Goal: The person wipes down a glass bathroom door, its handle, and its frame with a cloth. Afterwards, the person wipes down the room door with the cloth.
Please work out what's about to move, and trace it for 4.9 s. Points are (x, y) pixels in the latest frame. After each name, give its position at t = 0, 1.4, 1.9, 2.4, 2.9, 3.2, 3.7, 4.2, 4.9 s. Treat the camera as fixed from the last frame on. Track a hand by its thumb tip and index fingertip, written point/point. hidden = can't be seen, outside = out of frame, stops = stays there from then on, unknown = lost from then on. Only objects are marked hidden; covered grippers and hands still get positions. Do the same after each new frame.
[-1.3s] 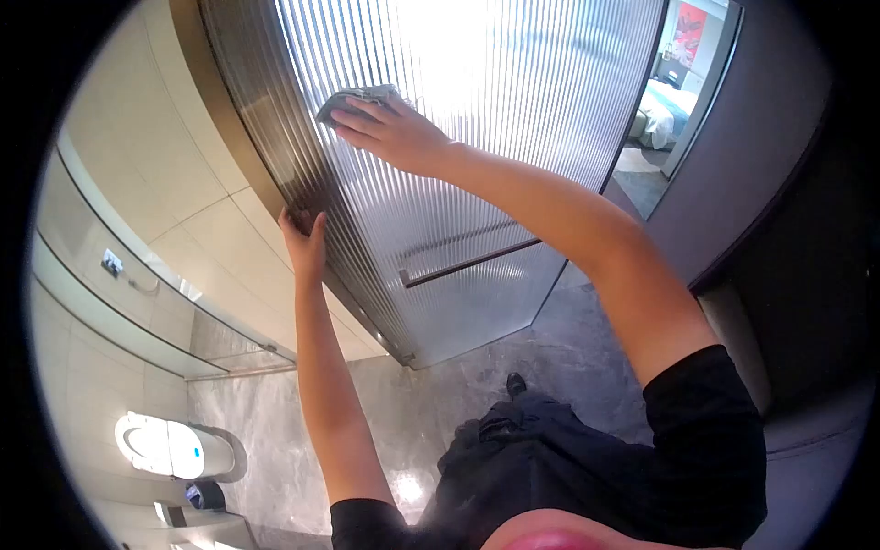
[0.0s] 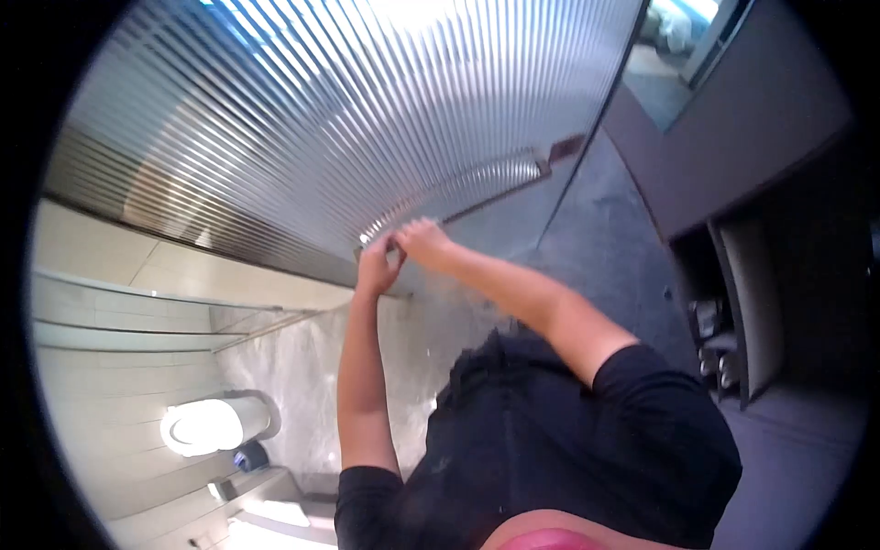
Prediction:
gray cleaning cloth: (421, 225) (470, 191) (447, 97) (463, 140) (509, 145) (546, 88) (541, 113) (520, 142) (461, 169)
ribbed glass door with metal handle: (378, 137) (381, 145) (373, 150) (385, 148) (385, 148) (385, 148) (385, 148) (385, 148) (390, 102)
right hand: (406, 249)/(402, 241) (475, 203)/(471, 194) (438, 114)/(439, 104) (462, 156)/(459, 148) (498, 160)/(494, 153) (545, 100)/(544, 90) (542, 123)/(540, 112) (508, 154)/(508, 145) (467, 187)/(465, 181)

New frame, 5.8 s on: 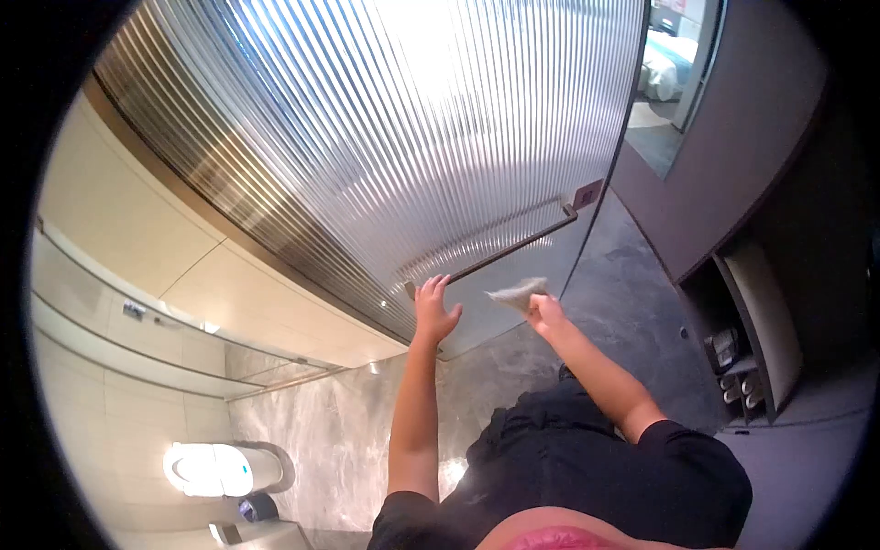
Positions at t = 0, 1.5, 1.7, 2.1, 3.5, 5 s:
gray cleaning cloth: (520, 293) (501, 249) (501, 248) (500, 249) (533, 224) (524, 231)
ribbed glass door with metal handle: (419, 162) (428, 146) (425, 140) (425, 129) (430, 146) (448, 133)
left hand: (458, 306)/(447, 276) (497, 263)/(490, 257) (495, 260)/(492, 252) (488, 259)/(490, 243) (479, 249)/(476, 251) (524, 238)/(526, 220)
right hand: (530, 303)/(527, 286) (503, 251)/(496, 256) (499, 251)/(495, 255) (502, 254)/(502, 255) (534, 241)/(532, 234) (529, 234)/(528, 232)

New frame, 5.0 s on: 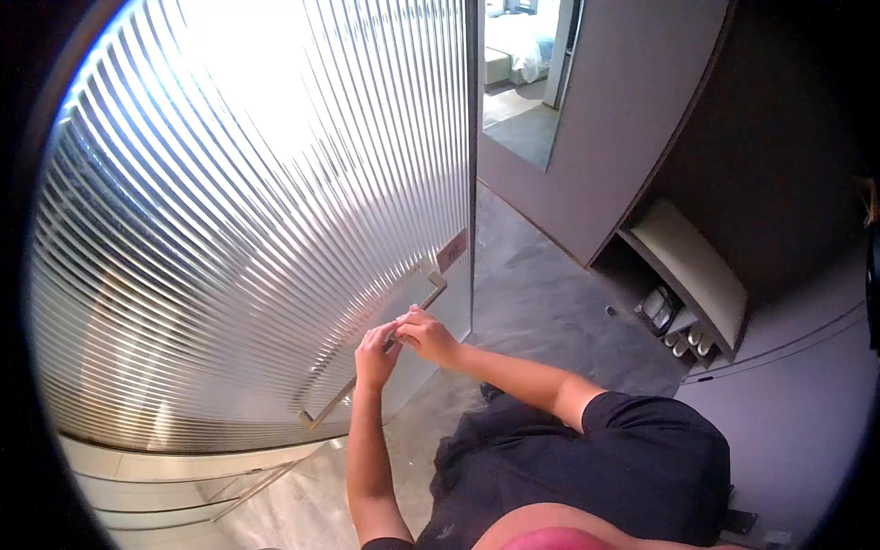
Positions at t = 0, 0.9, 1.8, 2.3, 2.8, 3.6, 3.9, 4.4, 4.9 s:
gray cleaning cloth: (395, 334) (410, 324) (397, 317) (453, 288) (470, 241) (452, 260) (430, 252) (429, 261) (456, 236)
ribbed glass door with metal handle: (282, 245) (272, 250) (272, 250) (272, 250) (323, 288) (322, 288) (303, 262) stops
left hand: (399, 342)/(393, 323) (394, 343)/(394, 336) (380, 329)/(380, 319) (433, 283)/(434, 277) (447, 280)/(439, 292) (444, 284)/(438, 294) (444, 284)/(437, 293) (448, 296)/(433, 300) (448, 286)/(436, 287)
right hand: (402, 335)/(400, 334) (473, 356)/(464, 343) (447, 335)/(430, 310) (457, 304)/(449, 282) (465, 243)/(468, 243) (452, 243)/(456, 241) (431, 240)/(432, 236) (427, 250)/(431, 248) (455, 221)/(459, 222)

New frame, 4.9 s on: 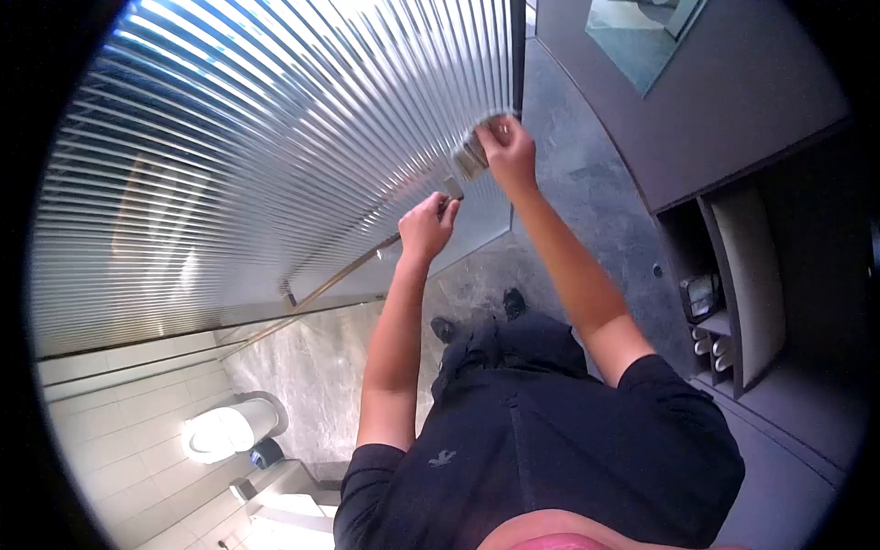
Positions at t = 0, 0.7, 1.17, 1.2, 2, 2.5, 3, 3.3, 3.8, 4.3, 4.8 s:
gray cleaning cloth: (476, 147) (459, 154) (470, 140) (465, 137) (458, 169) (447, 115) (429, 128) (461, 137) (471, 128) (495, 131) (501, 149)
left hand: (455, 203)/(443, 198) (449, 210)/(441, 185) (444, 210)/(437, 184) (445, 210)/(437, 183) (445, 214)/(417, 182) (444, 192)/(414, 162) (448, 198)/(419, 168) (450, 197)/(420, 167) (445, 199)/(440, 177) stops
right hand: (479, 129)/(485, 130) (462, 135)/(469, 133) (468, 137)/(477, 137) (463, 135)/(472, 136) (461, 145)/(469, 143) (453, 101)/(461, 99) (437, 112)/(441, 112) (475, 117)/(474, 120) (492, 106)/(496, 102) (501, 135)/(505, 135) (510, 150)/(512, 153)

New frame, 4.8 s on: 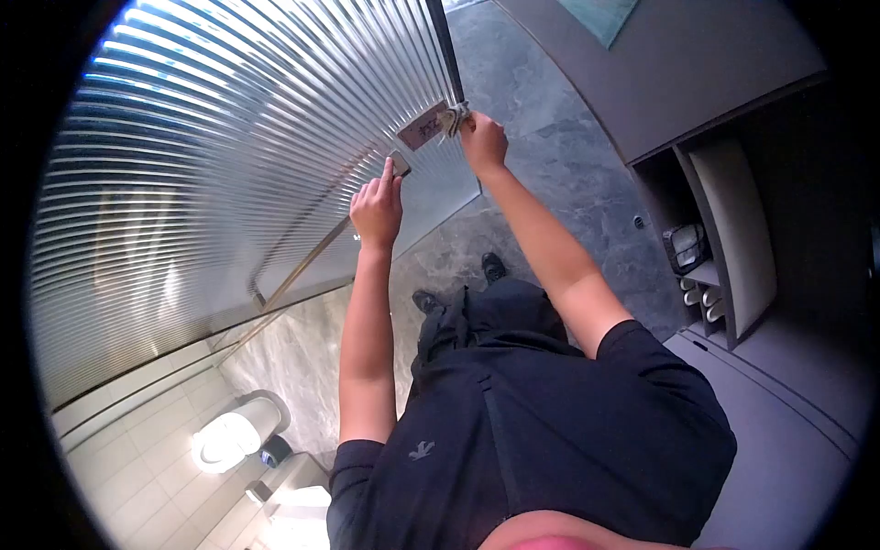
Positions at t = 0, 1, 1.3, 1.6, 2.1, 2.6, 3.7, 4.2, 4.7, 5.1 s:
gray cleaning cloth: (454, 120) (405, 156) (400, 153) (377, 137) (391, 142) (427, 161) (411, 265) (400, 279) (247, 280) hidden
ribbed glass door with metal handle: (261, 158) (261, 158) (261, 158) (261, 158) (261, 158) (261, 158) (261, 158) (261, 158) (261, 158) (169, 145)
left hand: (399, 178)/(390, 157) (399, 180)/(392, 158) (400, 179)/(391, 162) (400, 178)/(393, 157) (401, 178)/(393, 158) (407, 206)/(389, 181) (402, 269)/(395, 256) (402, 283)/(381, 258) (214, 287)/(228, 291) unknown
right hand: (463, 120)/(466, 122) (399, 173)/(404, 173) (407, 156)/(415, 150) (387, 134)/(395, 124) (401, 139)/(403, 126) (439, 168)/(441, 145) (420, 268)/(417, 257) (406, 266)/(397, 251) (408, 95)/(433, 48) unknown

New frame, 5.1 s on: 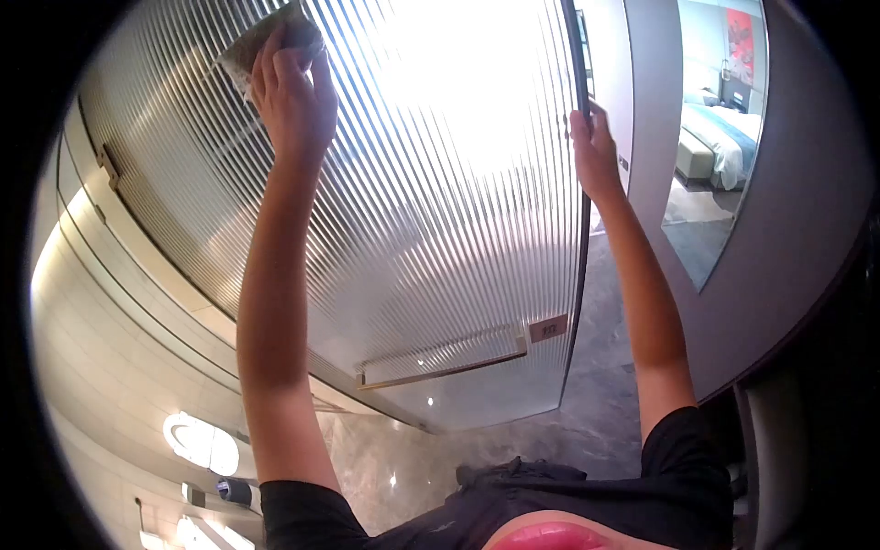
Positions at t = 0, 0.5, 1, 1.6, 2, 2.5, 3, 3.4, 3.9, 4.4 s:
gray cleaning cloth: (268, 45) outside outside (532, 187) (491, 364) (406, 498) (370, 503) stops
ribbed glass door with metal handle: (392, 224) (397, 210) (395, 204) (390, 226) (336, 228) stops
left hand: (325, 52)/(302, 49) (449, 2)/outside outside (528, 242)/(554, 196) (465, 381)/(471, 362) (356, 489)/(348, 469) unknown
right hand: (575, 113)/(577, 109) (577, 116)/(571, 141) (575, 153)/(570, 156) (583, 202)/(583, 193) (501, 385)/(491, 361) (425, 495)/(412, 488) (384, 499)/(372, 495) (376, 493)/(364, 491) stops

